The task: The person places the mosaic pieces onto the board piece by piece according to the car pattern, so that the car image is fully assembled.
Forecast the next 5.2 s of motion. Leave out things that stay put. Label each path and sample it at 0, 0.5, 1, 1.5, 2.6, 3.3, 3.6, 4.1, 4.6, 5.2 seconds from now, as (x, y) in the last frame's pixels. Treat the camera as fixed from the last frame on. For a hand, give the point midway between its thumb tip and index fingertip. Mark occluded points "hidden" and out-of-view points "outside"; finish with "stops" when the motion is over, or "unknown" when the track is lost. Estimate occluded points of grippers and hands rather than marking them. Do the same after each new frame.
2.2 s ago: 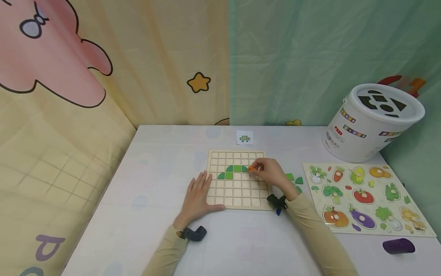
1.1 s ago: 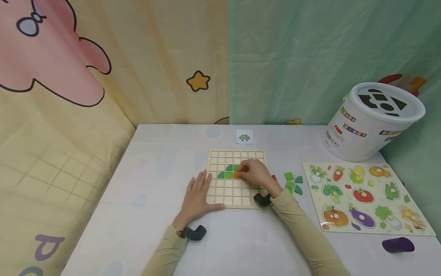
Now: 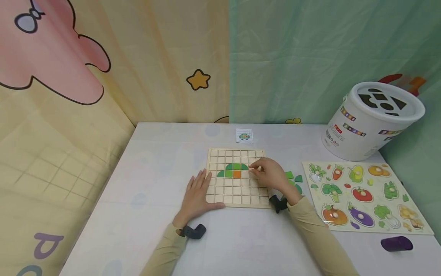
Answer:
red quarter-circle tile: (273, 177) (273, 177) (273, 178) (277, 180) (268, 171) (248, 171) (245, 173) stops
right hand: (250, 171) (274, 174) (273, 179) (276, 182) (265, 175) (244, 175) (243, 174) (244, 175) (246, 178) (276, 168)

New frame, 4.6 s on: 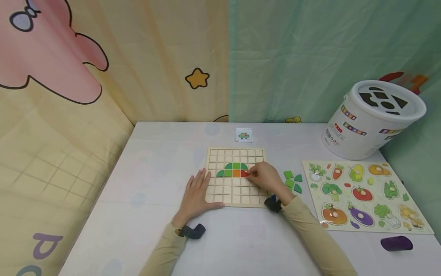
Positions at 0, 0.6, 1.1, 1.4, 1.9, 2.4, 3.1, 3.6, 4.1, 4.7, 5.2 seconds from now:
dark green quarter-circle tile: (297, 188) (297, 188) (297, 188) (298, 189) (298, 186) (298, 185) (264, 174) (252, 172) stops
right hand: (245, 177) (276, 168) (293, 175) (296, 185) (296, 189) (297, 189) (264, 176) (252, 173) (252, 174) (253, 175) (255, 176)

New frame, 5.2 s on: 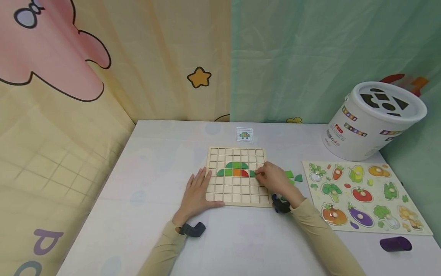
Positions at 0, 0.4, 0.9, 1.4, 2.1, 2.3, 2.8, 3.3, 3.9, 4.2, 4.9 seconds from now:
dark green quarter-circle tile: (298, 178) (298, 178) (298, 178) (299, 176) (296, 174) (295, 174) (293, 171) (244, 178) (219, 177) stops
right hand: (255, 176) (266, 176) (293, 172) (299, 180) (297, 178) (296, 178) (293, 174) (245, 180) (219, 178) stops

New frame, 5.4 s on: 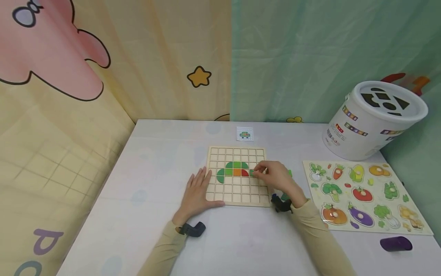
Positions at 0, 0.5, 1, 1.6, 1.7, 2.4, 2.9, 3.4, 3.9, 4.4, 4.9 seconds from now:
light green square tile: (289, 172) (289, 172) (288, 173) (288, 172) (288, 172) (253, 175) (230, 178) stops
right hand: (254, 174) (284, 170) (283, 174) (285, 174) (284, 173) (252, 177) (230, 179) (228, 179) (229, 180) (244, 181) (287, 185)

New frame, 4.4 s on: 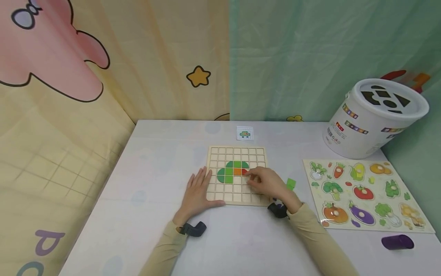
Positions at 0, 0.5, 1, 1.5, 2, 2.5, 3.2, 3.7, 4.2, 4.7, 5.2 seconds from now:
light green square tile: (291, 183) (291, 182) (291, 183) (292, 182) (277, 178) (253, 176) (236, 179) stops
right hand: (245, 180) (288, 184) (290, 185) (290, 184) (277, 181) (253, 178) (236, 179) (237, 179) (237, 179) (238, 183) (245, 184)

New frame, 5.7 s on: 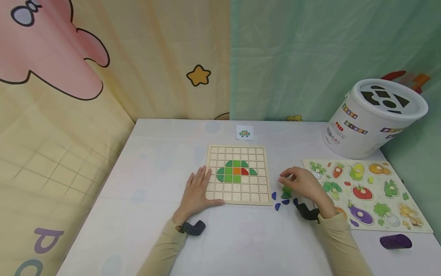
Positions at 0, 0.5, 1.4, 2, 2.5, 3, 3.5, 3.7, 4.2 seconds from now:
light green square tile: (287, 189) (287, 189) (286, 188) (273, 181) (252, 179) (244, 178) stops
right hand: (279, 180) (284, 193) (285, 190) (271, 183) (252, 179) (244, 178) stops

